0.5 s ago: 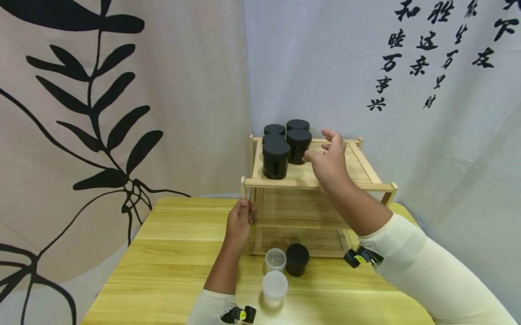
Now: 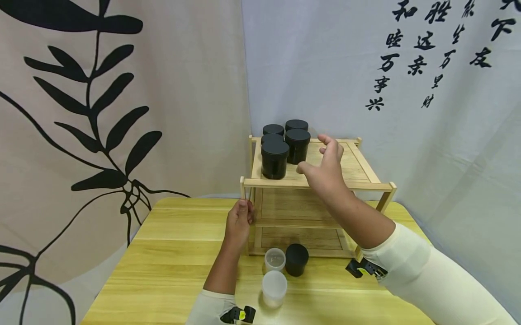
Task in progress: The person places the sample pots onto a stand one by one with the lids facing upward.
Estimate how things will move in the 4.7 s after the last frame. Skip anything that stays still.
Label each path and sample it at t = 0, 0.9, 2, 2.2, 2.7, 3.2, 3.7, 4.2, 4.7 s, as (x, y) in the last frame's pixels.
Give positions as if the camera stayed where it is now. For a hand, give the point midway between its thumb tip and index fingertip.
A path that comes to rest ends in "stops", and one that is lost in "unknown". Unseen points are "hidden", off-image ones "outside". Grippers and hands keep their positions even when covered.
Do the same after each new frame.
right hand: (305, 152) (303, 160) (310, 184) (313, 189) (322, 193) (319, 210) (306, 233) (297, 247) (292, 251)

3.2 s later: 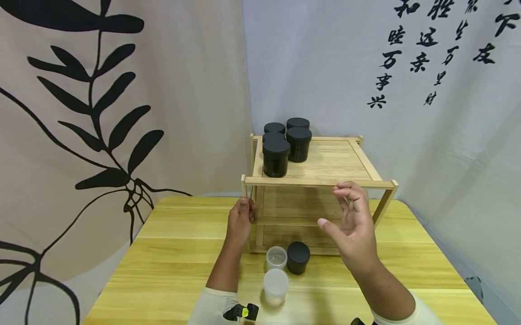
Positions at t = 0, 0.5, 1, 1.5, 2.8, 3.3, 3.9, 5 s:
right hand: (321, 208) (308, 231) (299, 245) (294, 249) (287, 261) (286, 257) (289, 253) (293, 249)

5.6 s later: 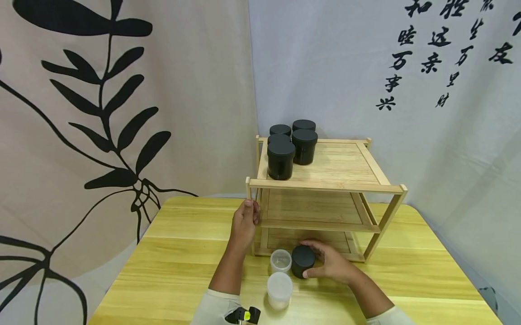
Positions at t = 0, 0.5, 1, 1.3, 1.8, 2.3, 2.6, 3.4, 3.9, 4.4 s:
black lidded pot: (304, 262) (304, 263) (308, 262) (314, 261) (316, 262) (318, 261) (320, 257) (323, 246) (322, 236) (322, 225)
right hand: (296, 257) (296, 259) (301, 257) (306, 256) (308, 255) (310, 253) (312, 249) (314, 240) (313, 229) (316, 217)

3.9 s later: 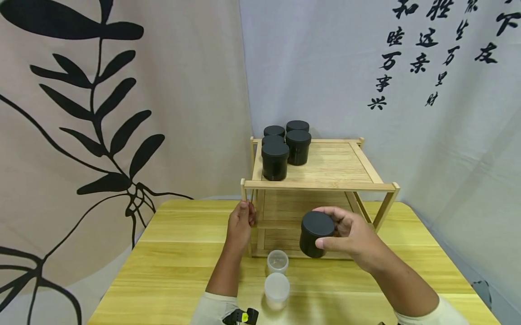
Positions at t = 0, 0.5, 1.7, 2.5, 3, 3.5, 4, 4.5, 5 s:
black lidded pot: (317, 235) (317, 224) (314, 197) (310, 172) (308, 162) (305, 161) stops
right hand: (309, 228) (311, 217) (309, 191) (304, 165) (301, 154) stops

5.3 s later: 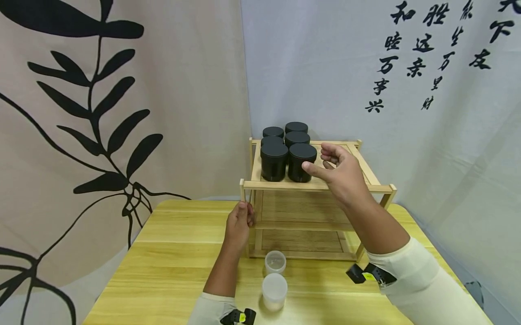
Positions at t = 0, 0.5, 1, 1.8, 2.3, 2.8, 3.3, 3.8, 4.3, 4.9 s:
right hand: (307, 154) (317, 163) (324, 182) (326, 206) (322, 215) (312, 224) (302, 229) (289, 245) (282, 260) (273, 276)

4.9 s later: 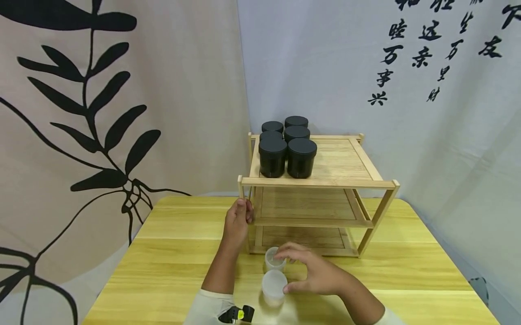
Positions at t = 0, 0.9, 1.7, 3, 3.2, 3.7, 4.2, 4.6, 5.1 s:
frosted white lidded pot: (274, 288) (274, 288) (275, 289) (278, 288) (281, 285) (286, 279) (295, 264) (302, 251) (309, 241)
right hand: (273, 274) (268, 287) (268, 289) (270, 283) (274, 279) (280, 272) (288, 260) (295, 247) (302, 236)

